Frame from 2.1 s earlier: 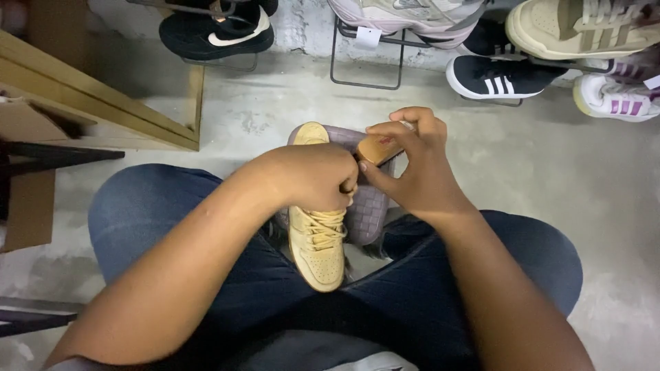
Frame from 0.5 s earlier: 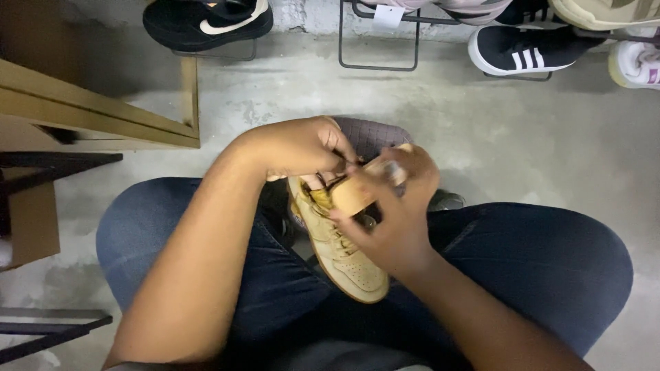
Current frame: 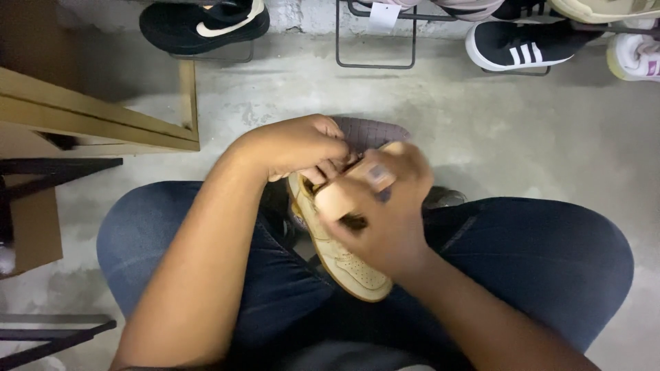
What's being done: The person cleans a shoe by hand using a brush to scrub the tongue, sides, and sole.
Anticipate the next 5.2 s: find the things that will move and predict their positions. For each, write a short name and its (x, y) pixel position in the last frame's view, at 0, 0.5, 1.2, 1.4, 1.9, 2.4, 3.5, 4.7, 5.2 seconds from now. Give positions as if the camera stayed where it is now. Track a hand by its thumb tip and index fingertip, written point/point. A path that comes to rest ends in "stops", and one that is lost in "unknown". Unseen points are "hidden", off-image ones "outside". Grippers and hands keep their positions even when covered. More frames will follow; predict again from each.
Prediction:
tan high-top sneaker: (332, 245) (309, 196) (333, 238) (337, 227) (338, 226) (335, 226) stops
wooden shoe brush: (361, 182) (344, 198) (361, 179) (385, 167) (385, 166) (381, 171) (373, 179) (383, 169) (374, 178)
left hand: (342, 158)/(345, 170) (332, 172)/(353, 183) (330, 165)/(347, 170) (330, 158)/(359, 168) (330, 159)/(360, 167) (335, 157)/(360, 171) (323, 183)/(335, 184) (333, 176)/(348, 171) (334, 174)/(353, 169)
right hand: (322, 213)/(341, 181) (298, 230)/(317, 205) (322, 205)/(337, 181) (343, 192)/(365, 161) (345, 191)/(366, 159) (343, 198)/(364, 165) (341, 213)/(365, 191) (353, 188)/(381, 160) (338, 207)/(363, 179)

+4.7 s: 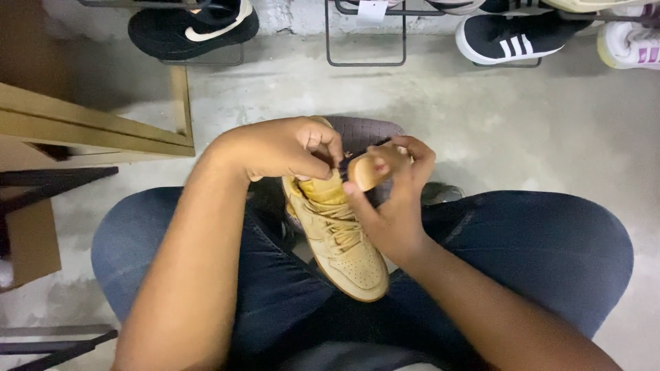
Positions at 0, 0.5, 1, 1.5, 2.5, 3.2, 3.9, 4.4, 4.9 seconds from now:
tan high-top sneaker: (330, 223) (326, 223) (321, 237) (326, 255) (323, 243) (323, 227) (320, 235) (325, 224) (330, 222)
wooden shoe brush: (374, 166) (365, 174) (356, 181) (341, 191) (348, 183) (365, 167) (354, 177) (363, 174) (378, 177)
left hand: (325, 175)/(340, 169) (325, 172)/(345, 167) (328, 174)/(345, 167) (332, 170)/(347, 166) (325, 167)/(353, 166) (328, 165)/(350, 162) (327, 166)/(351, 164) (328, 164)/(349, 166) (343, 175)/(336, 164)
right hand: (346, 185)/(372, 157) (331, 205)/(354, 176) (317, 210)/(333, 184) (304, 224)/(311, 206) (305, 221)/(317, 194) (322, 193)/(335, 171) (317, 202)/(326, 189) (335, 207)/(353, 173) (346, 200)/(373, 165)

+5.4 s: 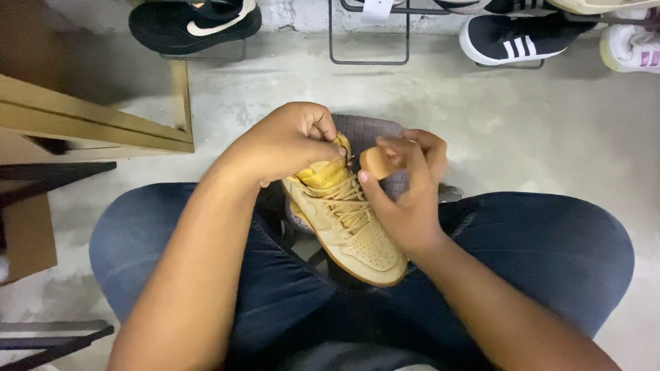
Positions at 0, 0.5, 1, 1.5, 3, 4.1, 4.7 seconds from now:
wooden shoe brush: (384, 160) (389, 173) (386, 196) (378, 201) (409, 195) (378, 170) (376, 170)
left hand: (338, 153)/(334, 148) (343, 157)/(338, 152) (349, 159)/(342, 149) (349, 155)/(343, 146) (353, 150)/(342, 150) (347, 151)/(344, 149) (348, 145)/(344, 147)
right hand: (361, 171)/(378, 142) (375, 177)/(373, 161) (364, 202)/(373, 193) (364, 202)/(365, 193) (398, 207)/(376, 183) (348, 189)/(370, 152) (348, 187)/(365, 153)

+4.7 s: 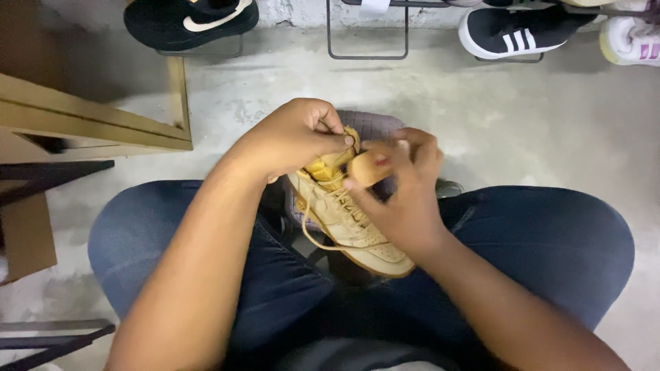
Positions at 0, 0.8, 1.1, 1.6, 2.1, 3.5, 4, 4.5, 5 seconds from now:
tan high-top sneaker: (338, 206) (324, 205) (330, 207) (309, 188) (306, 185) (312, 193) (311, 188) (313, 189) (335, 206)
wooden shoe brush: (375, 165) (361, 183) (366, 168) (343, 193) (338, 193) (351, 184) (339, 202) (345, 201) (375, 176)
right hand: (347, 183)/(365, 149) (328, 216)/(340, 168) (331, 195)/(354, 156) (309, 235)/(324, 187) (306, 245)/(316, 194) (320, 216)/(335, 172) (310, 243)/(321, 202) (317, 242)/(328, 198) (346, 201)/(362, 160)

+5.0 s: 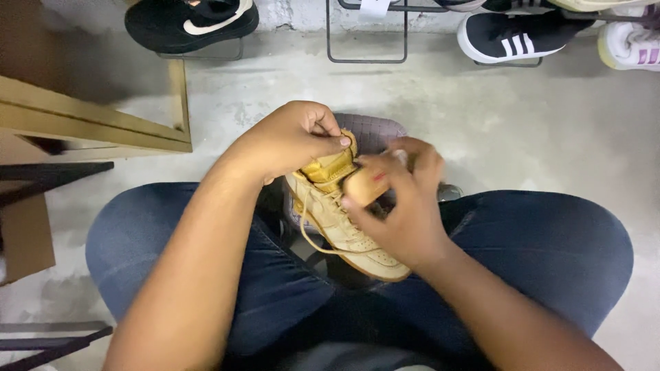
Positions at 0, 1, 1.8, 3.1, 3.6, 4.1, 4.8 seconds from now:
tan high-top sneaker: (334, 208) (314, 198) (338, 207) (339, 207) (325, 206) (315, 178) (315, 181)
wooden shoe brush: (373, 178) (351, 192) (381, 166) (380, 166) (362, 180) (344, 190) (350, 184)
left hand: (349, 140)/(339, 145) (348, 140)/(338, 145) (348, 140)/(337, 146) (347, 141)/(338, 146) (335, 146)/(328, 144) (328, 128)/(319, 130) (333, 133)/(326, 135)
right hand: (345, 203)/(361, 163) (321, 222)/(336, 180) (351, 183)/(372, 146) (352, 184)/(369, 149) (328, 207)/(346, 162) (314, 221)/(329, 184) (318, 212)/(339, 173)

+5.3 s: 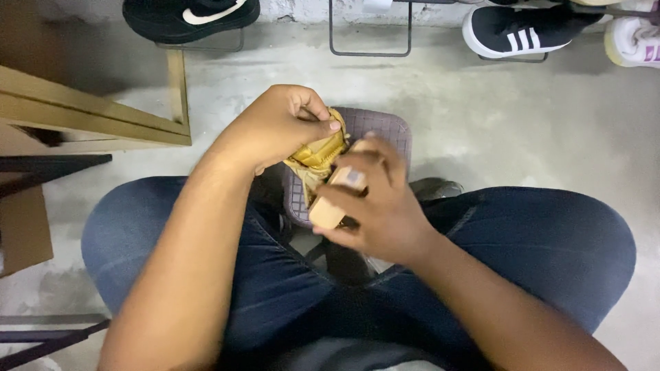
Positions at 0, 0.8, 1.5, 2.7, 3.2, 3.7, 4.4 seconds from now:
tan high-top sneaker: (315, 173) (327, 187) (330, 187) (331, 185) (316, 170) (322, 184) (335, 185)
wooden shoe brush: (341, 189) (371, 162) (375, 164) (376, 161) (340, 187) (366, 171) (380, 155)
right hand: (315, 236)/(324, 191) (342, 187)/(364, 152) (346, 189)/(360, 150) (350, 184)/(365, 148) (312, 227)/(322, 185) (332, 194)/(354, 155) (349, 175)/(371, 134)

